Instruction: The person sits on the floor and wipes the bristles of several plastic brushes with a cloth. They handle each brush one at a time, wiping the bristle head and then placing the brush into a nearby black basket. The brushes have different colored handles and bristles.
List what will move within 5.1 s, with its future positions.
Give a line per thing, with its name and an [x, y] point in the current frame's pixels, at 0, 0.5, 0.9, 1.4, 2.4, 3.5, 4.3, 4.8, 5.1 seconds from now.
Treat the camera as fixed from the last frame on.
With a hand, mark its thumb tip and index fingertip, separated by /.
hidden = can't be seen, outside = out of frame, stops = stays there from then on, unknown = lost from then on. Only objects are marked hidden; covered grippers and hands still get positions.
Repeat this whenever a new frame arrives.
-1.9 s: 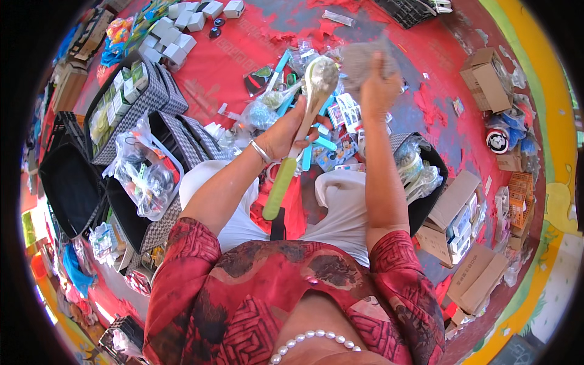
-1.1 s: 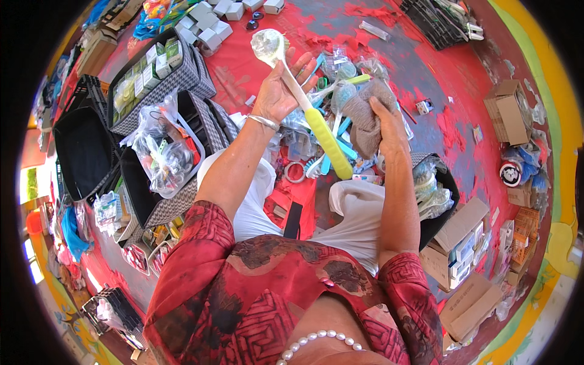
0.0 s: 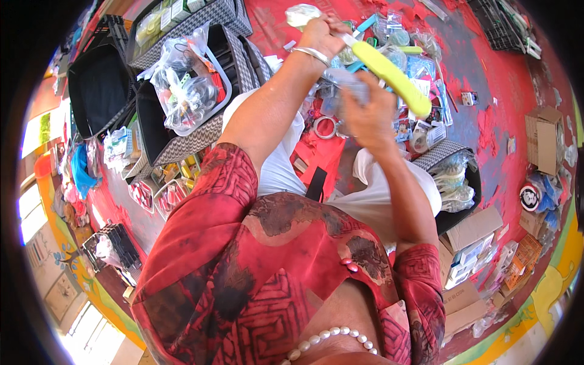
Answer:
green-handled bath brush: [358, 49] [346, 35] [352, 51] [358, 52] [382, 99] [322, 108] [341, 99] [349, 77] [361, 108]
gray-brown cloth: [349, 89] [373, 112] [431, 90] [415, 84] [440, 102] [413, 68] [498, 76] [396, 157] [511, 160]
left hand: [331, 15]/[327, 18] outside/[312, 1] outside/[345, 10] [387, 52]/[380, 46] [410, 79]/[399, 105] [341, 35]/[352, 39] [366, 14]/[405, 28] outside [407, 11]/[419, 32]
right hand: [344, 92]/[349, 84] [391, 79]/[381, 72] [445, 68]/[442, 64] [406, 88]/[422, 76] [467, 90]/[454, 63] [406, 58]/[415, 44] [532, 53]/[526, 47] [387, 149]/[390, 132] [546, 152]/[546, 145]

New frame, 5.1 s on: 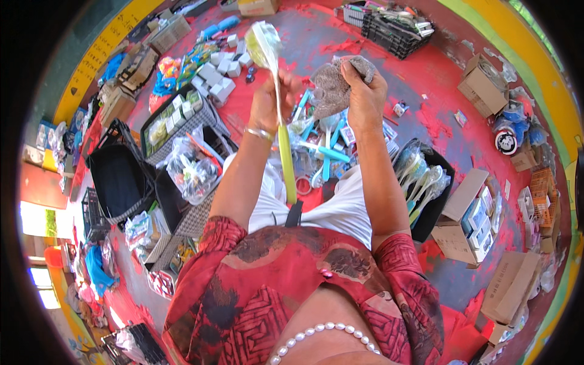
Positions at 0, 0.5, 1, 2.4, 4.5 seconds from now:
green-handled bath brush: [280, 119] [296, 113] [303, 93] [421, 211] [427, 185]
gray-brown cloth: [338, 84] [328, 101] [373, 52] [404, 237] [309, 110]
left hand: [276, 74]/[282, 78] [299, 78]/[307, 90] [323, 85]/[320, 82] [289, 102]/[294, 101] [287, 115]/[293, 113]
right hand: [345, 64]/[346, 63] [328, 86]/[330, 80] [371, 50]/[379, 44] [407, 226]/[408, 228] [333, 85]/[325, 89]

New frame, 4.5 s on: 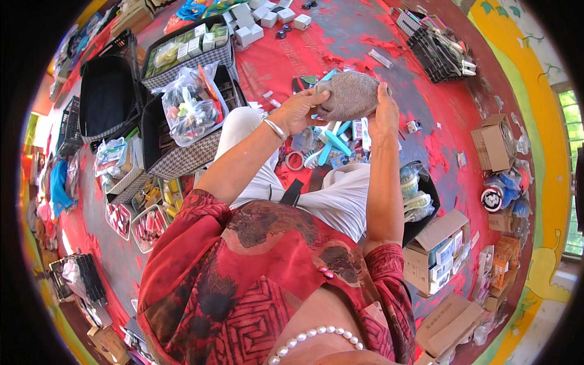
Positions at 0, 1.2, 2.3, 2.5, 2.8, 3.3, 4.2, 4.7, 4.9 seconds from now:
gray-brown cloth: [349, 96] [350, 108] [395, 103] [401, 126] [400, 124] [400, 124] [398, 127] [404, 120] [404, 108]
blue-handled bath brush in plastic wrap: [327, 133] [327, 133] [327, 133] [327, 133] [327, 133] [312, 126] [315, 130] [321, 109] [342, 101]
left hand: [326, 91]/[330, 92] [357, 84]/[362, 86] [328, 59]/[329, 61] [314, 122]/[315, 123] [323, 134]/[319, 131] [304, 128]/[305, 127] [317, 129]/[315, 131] [318, 103]/[321, 107] [339, 101]/[343, 106]
right hand: [384, 84]/[372, 83] [380, 57]/[378, 58] [414, 94]/[409, 94] [427, 115]/[421, 112] [420, 119]/[417, 117] [419, 115]/[418, 114] [419, 125]/[417, 125] [429, 118]/[422, 112] [424, 108]/[421, 104]

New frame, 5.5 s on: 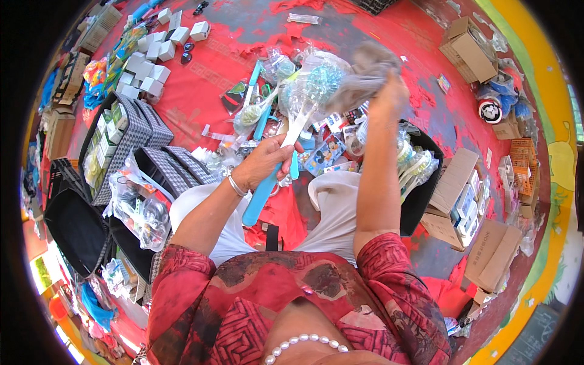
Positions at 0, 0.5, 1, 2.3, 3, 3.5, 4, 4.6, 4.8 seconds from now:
gray-brown cloth: [367, 75] [286, 98] [332, 97] [278, 113] [266, 170] [276, 162] [296, 78] [309, 98] [257, 112]
blue-handled bath brush in plastic wrap: [288, 144] [270, 139] [257, 125] [227, 110] [208, 104] [214, 100] [272, 115] [255, 116] [259, 114]
left hand: [298, 145]/[302, 152] [275, 111]/[296, 128] [233, 93]/[282, 100] [232, 90]/[237, 93] [201, 80]/[213, 83] [214, 85]/[234, 79] [248, 106]/[290, 105] [261, 105]/[278, 97] [262, 104]/[280, 94]
right hand: [385, 67]/[382, 65] [286, 109]/[283, 99] [332, 74]/[326, 73] [268, 102]/[276, 106] [247, 157]/[260, 145] [259, 130]/[272, 130] [288, 91]/[294, 75] [317, 80]/[312, 73] [259, 116]/[264, 109]

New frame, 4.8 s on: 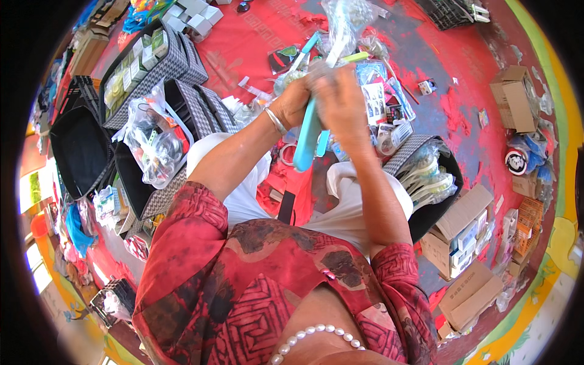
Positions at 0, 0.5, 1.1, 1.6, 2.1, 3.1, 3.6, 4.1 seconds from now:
gray-brown cloth: [321, 78] [381, 97] [389, 110] [353, 125] [384, 53] [370, 98] [359, 115] [346, 76]
blue-handled bath brush in plastic wrap: [324, 80] [340, 59] [376, 87] [359, 93] [358, 122] [336, 111] [329, 98] [356, 111]
left hand: [324, 72]/[343, 70] [317, 89]/[333, 61] [335, 110]/[352, 93] [332, 86]/[335, 109] [351, 111]/[327, 132] [334, 90]/[326, 106] [321, 71]/[322, 87] [325, 68]/[324, 93]
right hand: [322, 82]/[328, 77] [404, 74]/[399, 69] [403, 77]/[388, 79] [339, 93]/[351, 97] [383, 60]/[392, 52] [377, 76]/[379, 75] [376, 86]/[364, 88] [342, 75]/[349, 71]

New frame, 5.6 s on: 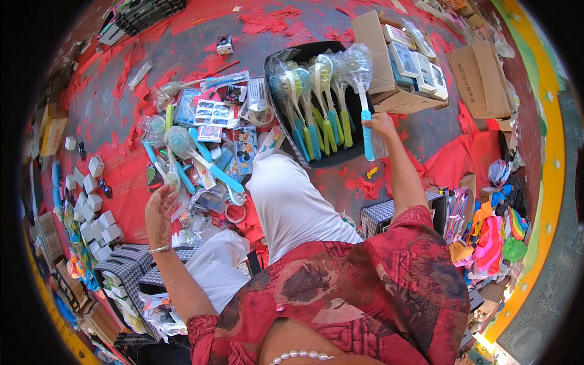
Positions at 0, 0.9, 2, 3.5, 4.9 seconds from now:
gray-brown cloth: [379, 144] [353, 110] [210, 210] [169, 132] [164, 170]
blue-handled bath brush in plastic wrap: [364, 105] [336, 98] [328, 102] stops
blue-handled bath brush in plastic wrap: [203, 162] [203, 162] [172, 194] [164, 227] [146, 227]
left hand: [155, 192]/[166, 186] [144, 207]/[146, 198] [130, 220]/[127, 212] [175, 208]/[186, 203] [155, 207]/[161, 194]
right hand: [363, 123]/[370, 124] [331, 94]/[338, 92] [187, 208]/[197, 210] [154, 97]/[153, 88] [149, 166]/[146, 165]

